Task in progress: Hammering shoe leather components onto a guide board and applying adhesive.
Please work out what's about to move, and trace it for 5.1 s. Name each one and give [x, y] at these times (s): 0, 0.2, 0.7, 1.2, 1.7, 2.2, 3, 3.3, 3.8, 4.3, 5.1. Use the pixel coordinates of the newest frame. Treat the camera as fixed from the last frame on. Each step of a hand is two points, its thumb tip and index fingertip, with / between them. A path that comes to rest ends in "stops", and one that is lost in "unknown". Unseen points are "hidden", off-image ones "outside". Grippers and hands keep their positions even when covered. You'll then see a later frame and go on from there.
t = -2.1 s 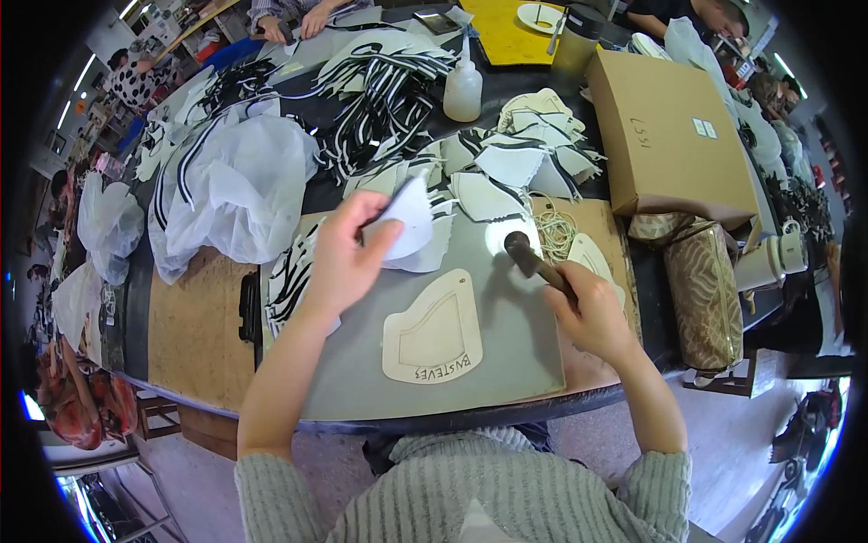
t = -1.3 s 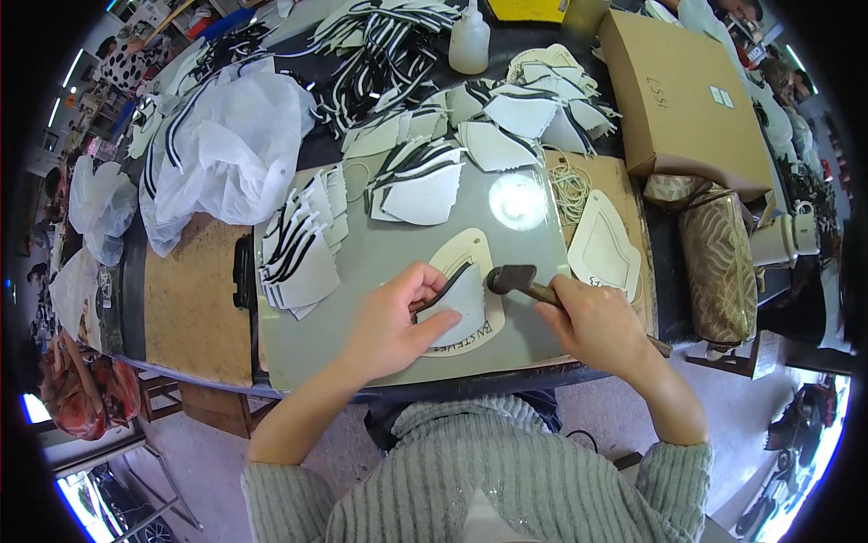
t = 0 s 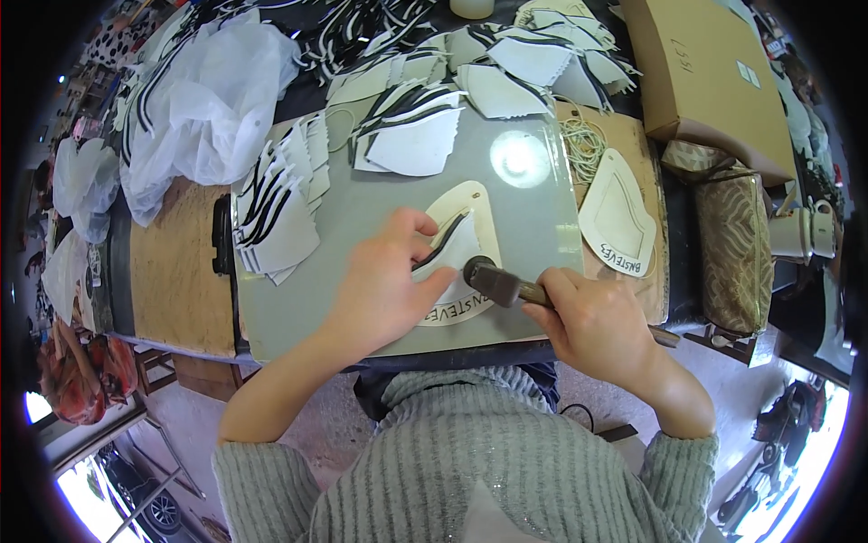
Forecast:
wooden-handled hammer: [532, 292] [532, 289] [538, 290] [534, 288] [510, 303] [538, 268] [540, 272] [551, 260] [548, 259] stops
white leather piece with black trim: [453, 258] [462, 250] [453, 264] [453, 262] [455, 259] [452, 282] [473, 284] [474, 283] [475, 282] [475, 284] [478, 292]
cream guide board with lettering: [458, 255] [458, 255] [458, 255] [458, 255] [458, 255] [451, 275] [475, 275] [473, 273] [478, 274] stops
left hand: [445, 271]/[425, 232] [440, 271]/[427, 228] [419, 279]/[405, 239] [424, 284]/[411, 241] [422, 282]/[407, 240] [417, 302]/[411, 271] [448, 272]/[449, 251] [452, 260]/[450, 244] [452, 256]/[455, 242] [456, 259]/[464, 244] [451, 277]/[460, 252]
right hand: [530, 309]/[558, 298] [532, 306]/[561, 300] [533, 305]/[562, 298] [533, 302]/[561, 298] [512, 319]/[544, 310] [529, 291]/[559, 282] [535, 286]/[566, 275] [544, 278]/[576, 263] [546, 272]/[578, 261] [545, 271]/[576, 260] [542, 269]/[570, 255]

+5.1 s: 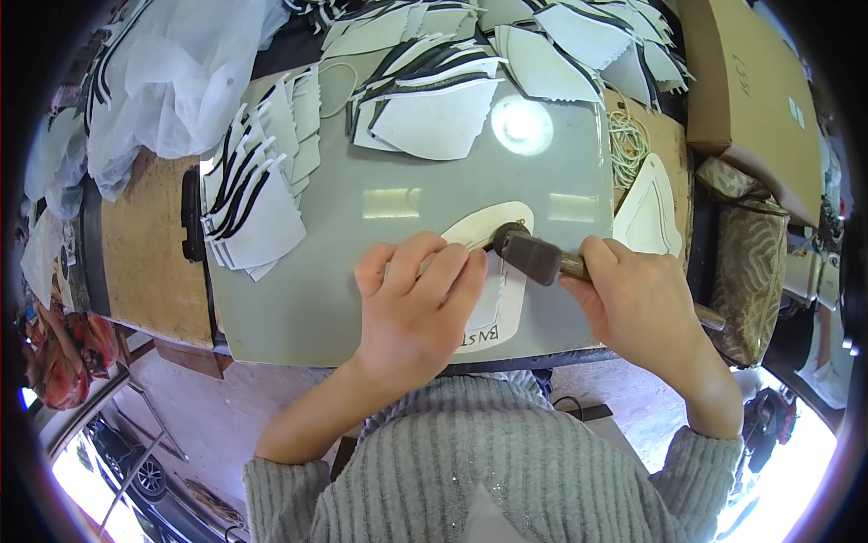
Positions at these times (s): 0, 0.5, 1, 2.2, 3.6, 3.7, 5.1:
wooden-handled hammer: [570, 265] [571, 276] [544, 273] [597, 171] [606, 163] stops
white leather piece with black trim: [486, 292] [493, 295] [488, 295] [463, 283] [508, 352] [508, 352] [435, 247]
cream guide board with lettering: [491, 280] [493, 282] [492, 279] [472, 302] [479, 296] stops
translucent glue squeeze bottle: outside outside outside outside [653, 157] [657, 163] [708, 240]
small blue-grey bottle cap: hidden hidden hidden hidden outside outside [647, 308]
left hand: [461, 282]/[477, 257] [467, 284]/[476, 260] [464, 280]/[475, 260] [455, 263]/[448, 259] outside unknown
right hand: [566, 284]/[600, 275] [561, 290]/[598, 284] [542, 273]/[569, 257] [575, 194]/[601, 157] [664, 201]/[695, 137] [668, 209]/[699, 153] [754, 307]/[745, 207]

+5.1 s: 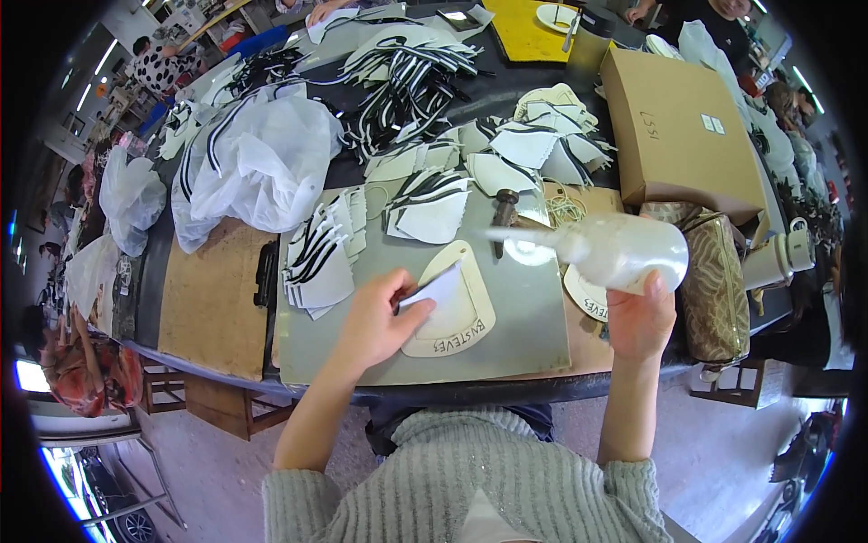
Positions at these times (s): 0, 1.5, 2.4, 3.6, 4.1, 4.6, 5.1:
white leather piece with black trim: [438, 301] [439, 229] [433, 225] [509, 154] [523, 157] stops
translucent glue squeeze bottle: [621, 252] [625, 219] [602, 293] [688, 259] [610, 226] [466, 59] [474, 92]
left hand: [428, 308]/[411, 293] [440, 247]/[442, 207] [430, 242]/[437, 211] [489, 157]/[482, 144] [596, 279]/[596, 185] [490, 89]/[463, 63] [469, 91]/[454, 61]
right hand: [659, 272]/[646, 218] [639, 240]/[710, 197] [613, 328]/[695, 247] [715, 276]/[699, 245] [635, 247]/[599, 218] [632, 256]/[615, 241] [613, 336]/[622, 336]

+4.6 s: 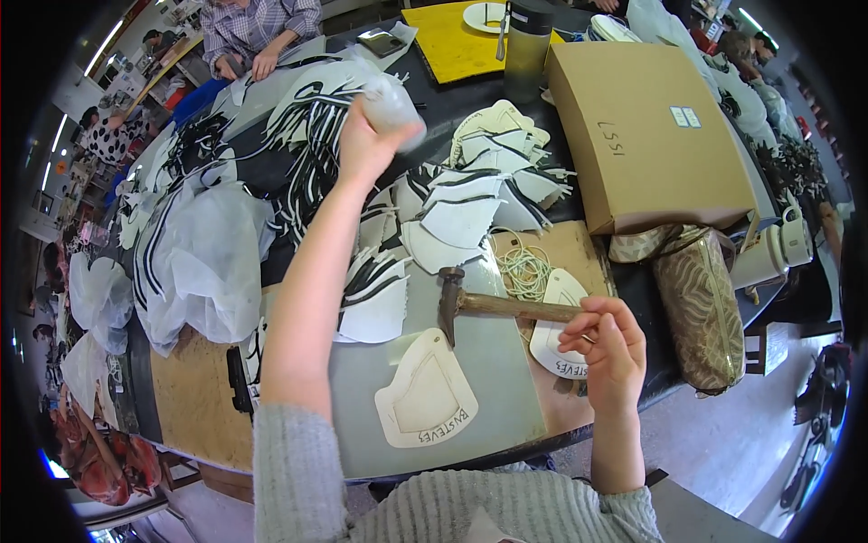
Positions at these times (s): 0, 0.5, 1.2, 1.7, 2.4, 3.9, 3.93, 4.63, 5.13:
white leather piece with black trim: [374, 312] [374, 312] [374, 312] [374, 312] [374, 312] [398, 392] [403, 395] [426, 394] [422, 396]
translucent glue squeeze bottle: [388, 105] [412, 146] stops
small blue-grey bottle cap: [580, 388] [590, 382] [496, 195] [408, 71] [404, 80] hidden hidden hidden hidden
left hand: [423, 133]/[389, 106] [395, 147]/[373, 112] [456, 198]/[456, 181] [385, 71]/[379, 71] [394, 79]/[388, 79] [399, 391]/[395, 387] [401, 393]/[397, 389] [422, 400]/[414, 390] [403, 405]/[384, 383]
right hand: [606, 319]/[585, 303] [596, 385]/[606, 383] [526, 322]/[517, 302] [551, 313]/[537, 304] [568, 314]/[555, 304] [470, 392]/[468, 363] [474, 401]/[472, 377] [478, 430]/[468, 414] [474, 433]/[453, 410]

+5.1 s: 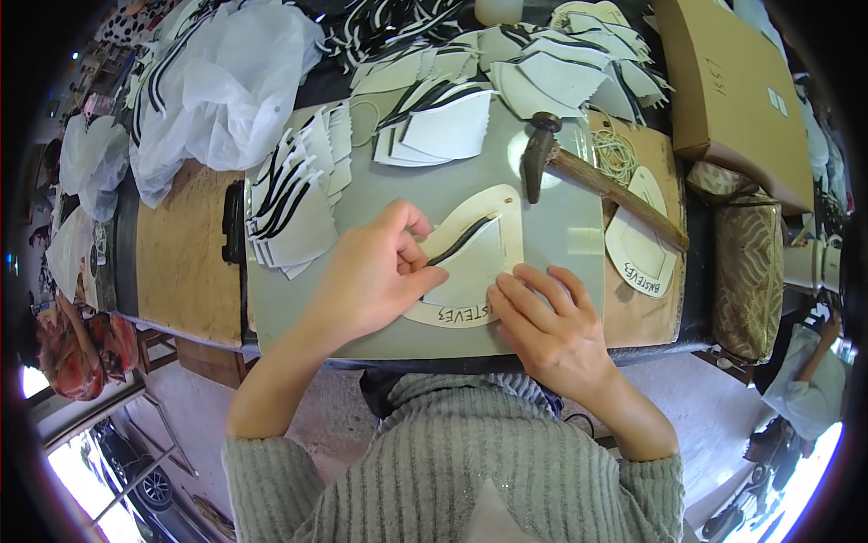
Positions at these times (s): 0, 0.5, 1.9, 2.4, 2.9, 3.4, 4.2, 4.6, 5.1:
wooden-handled hammer: [591, 179] [591, 179] [606, 162] [557, 270] [563, 268] [556, 263] [547, 266] [549, 265] [554, 261]
white leather piece with black trim: [468, 265] [470, 260] [490, 286] stops
cream guide board with lettering: [472, 261] [472, 261] [493, 282] stops
left hand: [439, 274]/[421, 241] [442, 270]/[422, 240] [470, 309]/[494, 280] [478, 271]/[491, 250] [481, 269]/[487, 257] [476, 268]/[484, 254] [483, 281]/[490, 261] [483, 282]/[487, 261] [473, 292]/[479, 267]
right hand: [518, 326]/[502, 290] [504, 328]/[487, 294] [615, 182]/[606, 152] [560, 288]/[585, 283] [561, 286]/[587, 279] [561, 281]/[587, 276] [558, 283]/[582, 274] [558, 280]/[582, 277] [546, 284]/[584, 281]

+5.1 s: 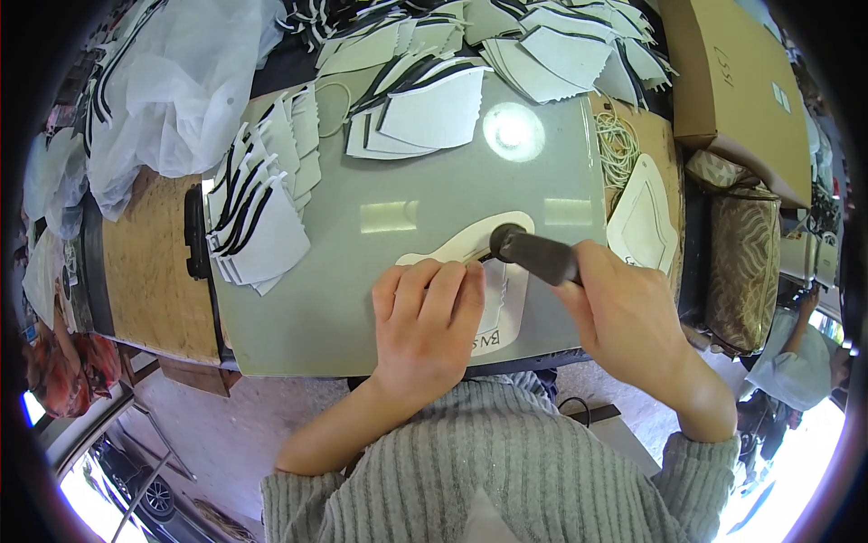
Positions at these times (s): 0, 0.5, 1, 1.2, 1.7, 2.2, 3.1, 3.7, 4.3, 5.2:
wooden-handled hammer: [560, 265] [559, 269] [544, 292] [569, 273] [562, 296] [567, 311] [563, 303] [559, 303] [579, 292] [555, 311]
white leather piece with black trim: [491, 296] [487, 294] [491, 299] [492, 295] [477, 304] [486, 303] [488, 303] [486, 313] [483, 305] [469, 313]
cream guide board with lettering: [494, 285] [488, 285] [490, 287] [492, 285] [482, 295] [488, 294] [488, 293] [487, 298] [483, 296] [474, 301]
left hand: [468, 296]/[474, 269] [460, 287]/[468, 269] [461, 302]/[467, 274] [463, 298]/[467, 273] [463, 271]/[457, 265] [472, 274]/[464, 273] [467, 316]/[468, 281] [455, 320]/[468, 287] [446, 324]/[456, 300] [430, 325]/[435, 302]
right hand: [550, 288]/[590, 284] [547, 287]/[584, 289] [535, 301]/[575, 305] [542, 299]/[580, 302] [556, 313]/[588, 303] [556, 317]/[591, 302] [556, 319]/[578, 306] [542, 325]/[568, 319] [542, 322]/[569, 314] [528, 329]/[566, 317]

